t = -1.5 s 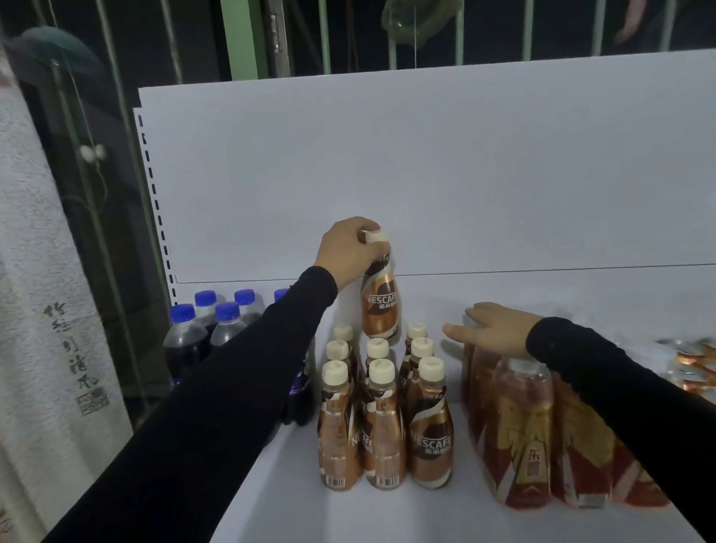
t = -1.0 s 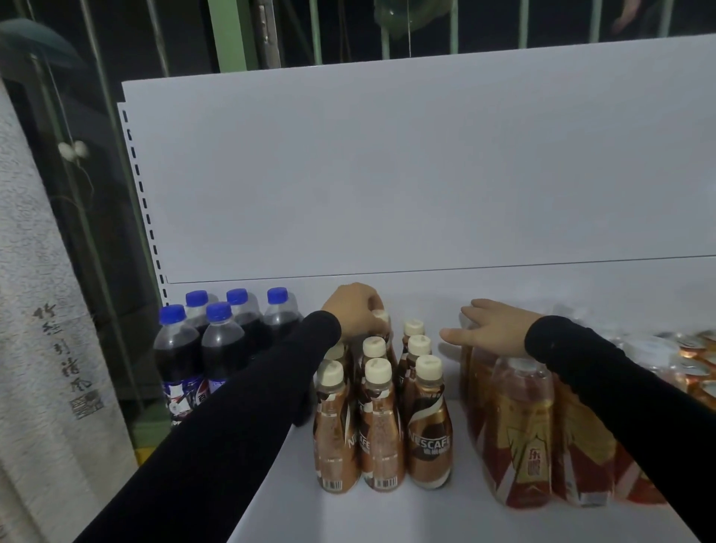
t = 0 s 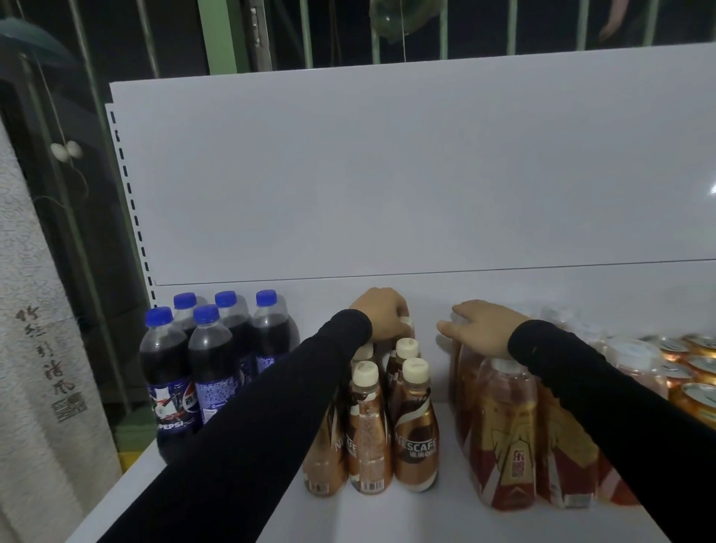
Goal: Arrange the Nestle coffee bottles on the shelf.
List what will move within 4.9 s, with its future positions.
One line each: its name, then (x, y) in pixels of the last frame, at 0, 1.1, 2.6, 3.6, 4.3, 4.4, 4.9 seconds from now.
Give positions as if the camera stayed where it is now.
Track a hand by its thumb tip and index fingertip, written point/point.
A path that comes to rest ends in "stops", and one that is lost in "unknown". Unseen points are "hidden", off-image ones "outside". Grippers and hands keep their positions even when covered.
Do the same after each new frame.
Nescafe coffee bottle: (403, 335) (347, 372) (330, 447) (321, 394) (317, 340) (313, 338) (314, 345)
left hand: (409, 329)/(404, 320) (337, 298)/(332, 282) (308, 370)/(305, 345) (316, 358)/(297, 310) (295, 298)/(322, 316) (297, 302)/(323, 320) (299, 303)/(322, 320)
right hand: (436, 319)/(451, 310) (348, 407)/(349, 375) (355, 465)/(337, 450) (347, 416)/(336, 388) (283, 394)/(325, 300) (283, 391)/(322, 297) (282, 411)/(324, 305)

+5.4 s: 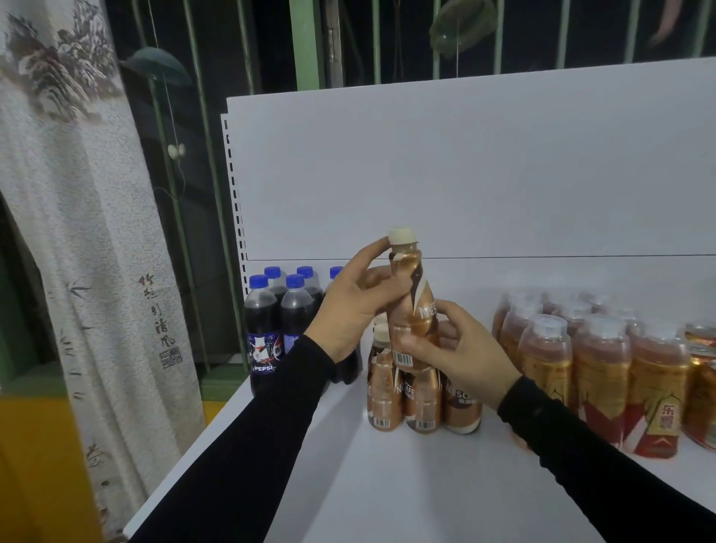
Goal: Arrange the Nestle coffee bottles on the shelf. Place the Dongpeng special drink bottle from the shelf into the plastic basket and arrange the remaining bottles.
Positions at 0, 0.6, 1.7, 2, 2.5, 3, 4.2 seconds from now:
Nescafe coffee bottle: (412, 305) (423, 309) (450, 259) (452, 296) (450, 312) stops
gold and red Dongpeng bottle: (545, 373) (545, 373) (545, 373) (545, 373) (545, 373) (545, 373) (562, 395)
left hand: (406, 282)/(399, 241) (429, 283)/(424, 241) (456, 212)/(447, 211) (461, 266)/(452, 262) (455, 306)/(451, 300) (456, 274)/(452, 267) (581, 407)/(540, 353)
right hand: (401, 340)/(410, 307) (409, 343)/(428, 296) (485, 303)/(499, 277) (486, 309)/(499, 287) (486, 309)/(499, 287) (501, 282)/(506, 268) (614, 457)/(620, 400)

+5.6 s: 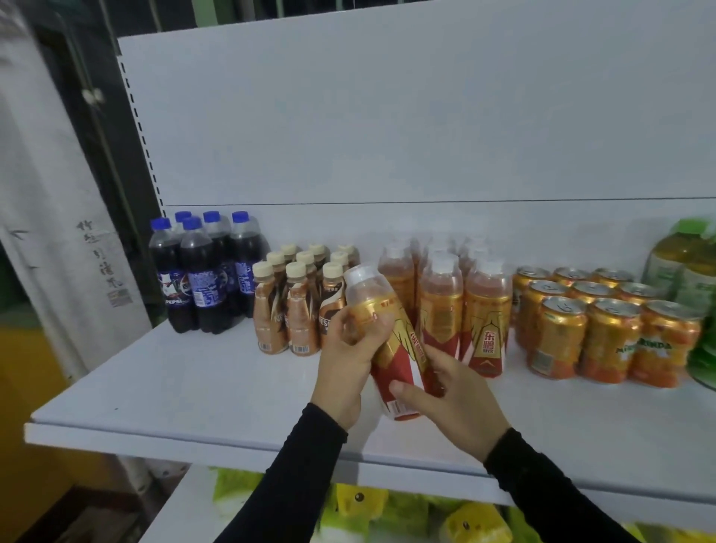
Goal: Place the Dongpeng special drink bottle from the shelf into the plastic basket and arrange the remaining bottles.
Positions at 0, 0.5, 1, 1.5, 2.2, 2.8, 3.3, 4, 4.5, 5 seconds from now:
gold and red Dongpeng bottle: (387, 344) (371, 342) (367, 335) (369, 332) (364, 331) (368, 319) (364, 281) (386, 263) (379, 276) (377, 309)
left hand: (391, 318)/(372, 305) (365, 311)/(357, 302) (349, 297)/(361, 303) (348, 294)/(355, 294) (346, 291)/(355, 285) (344, 284)/(346, 275) (366, 258)/(339, 240) (363, 224)/(371, 254) (381, 255)/(369, 231) (381, 313)/(381, 257)
right hand: (390, 382)/(396, 349) (363, 380)/(368, 348) (384, 367)/(373, 347) (364, 376)/(372, 334) (376, 368)/(365, 347) (382, 357)/(377, 329) (375, 335)/(389, 274) (363, 301)/(398, 222) (403, 275)/(399, 260) (371, 360)/(394, 300)

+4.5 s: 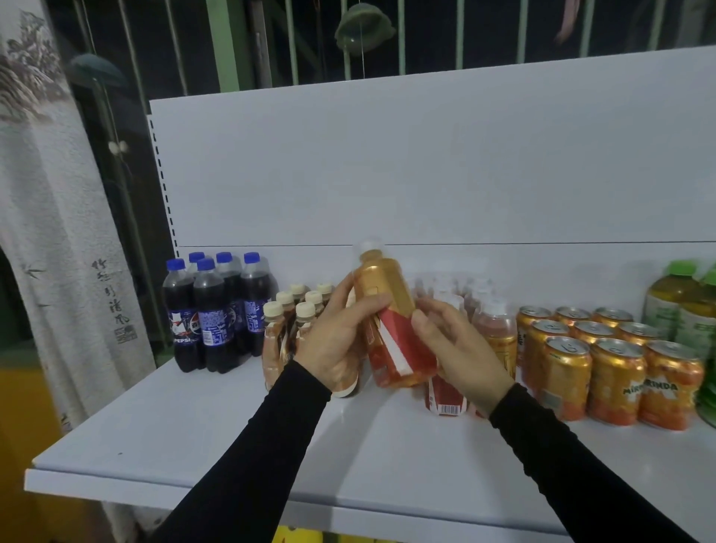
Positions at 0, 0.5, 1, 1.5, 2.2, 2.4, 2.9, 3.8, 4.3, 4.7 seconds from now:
gold and red Dongpeng bottle: (392, 319) (386, 351) (382, 359) (388, 363) (403, 362) (403, 361) (402, 354) (408, 356) stops
left hand: (392, 299)/(379, 274) (394, 355)/(393, 301) (389, 366)/(388, 308) (413, 349)/(393, 307) (415, 342)/(400, 302) (416, 392)/(403, 348) (406, 391)/(391, 345) (465, 308)/(447, 296) (465, 307)/(447, 289) (424, 297)/(417, 294)
right hand: (415, 318)/(410, 304) (383, 402)/(403, 340) (376, 408)/(400, 349) (373, 405)/(410, 359) (436, 451)/(459, 416) (436, 454)/(459, 419) (440, 457)/(461, 420) (458, 421)/(466, 403) (434, 424)/(450, 386) (453, 418)/(431, 394)

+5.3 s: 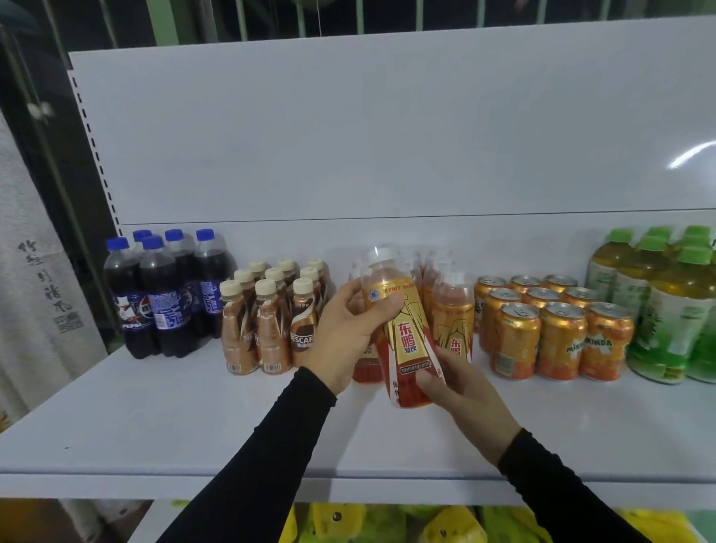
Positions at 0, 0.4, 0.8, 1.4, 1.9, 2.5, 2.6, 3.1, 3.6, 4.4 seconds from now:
gold and red Dongpeng bottle: (402, 330) (415, 339) (411, 338) (410, 339) (416, 340) (429, 330) (431, 328) (421, 316) (417, 275) (420, 285)
left hand: (398, 301)/(383, 282) (399, 295)/(399, 291) (414, 302)/(382, 286) (404, 297)/(386, 286) (404, 297)/(401, 298) (391, 285)/(398, 289) (391, 286)/(398, 290) (434, 299)/(404, 273) (405, 231)/(391, 243) (420, 253)/(398, 236)
right hand: (420, 375)/(405, 344) (452, 376)/(414, 349) (417, 381)/(412, 342) (414, 375)/(411, 350) (442, 362)/(420, 357) (449, 371)/(425, 349) (456, 368)/(424, 351) (430, 350)/(424, 329) (422, 349)/(451, 276) (453, 291)/(439, 274)

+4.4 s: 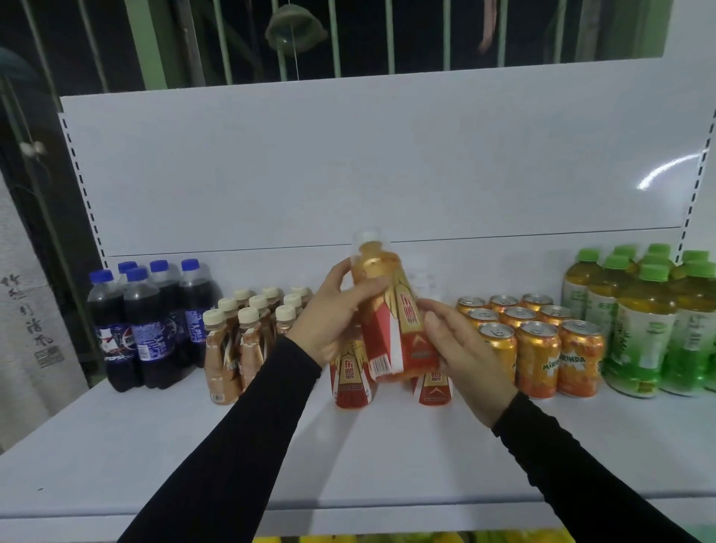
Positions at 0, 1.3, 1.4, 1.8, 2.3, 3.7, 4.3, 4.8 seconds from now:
gold and red Dongpeng bottle: (392, 311) (399, 370) (398, 368) (393, 355) (392, 354) (395, 364) stops
gold and red Dongpeng bottle: (433, 381) (433, 381) (433, 381) (433, 381) (433, 381) (451, 359) (459, 370) (474, 372)
left hand: (392, 280)/(373, 264) (406, 307)/(406, 287) (406, 303)/(405, 287) (397, 304)/(398, 289) (399, 301)/(399, 280) (453, 307)/(441, 290) (442, 290)/(426, 284) (450, 333)/(447, 332)
right hand: (421, 316)/(411, 300) (396, 404)/(398, 371) (396, 404)/(398, 373) (431, 435)/(452, 395) (433, 441)/(454, 403) (445, 400)/(464, 367) (450, 404)/(451, 367) (464, 394)/(462, 369)

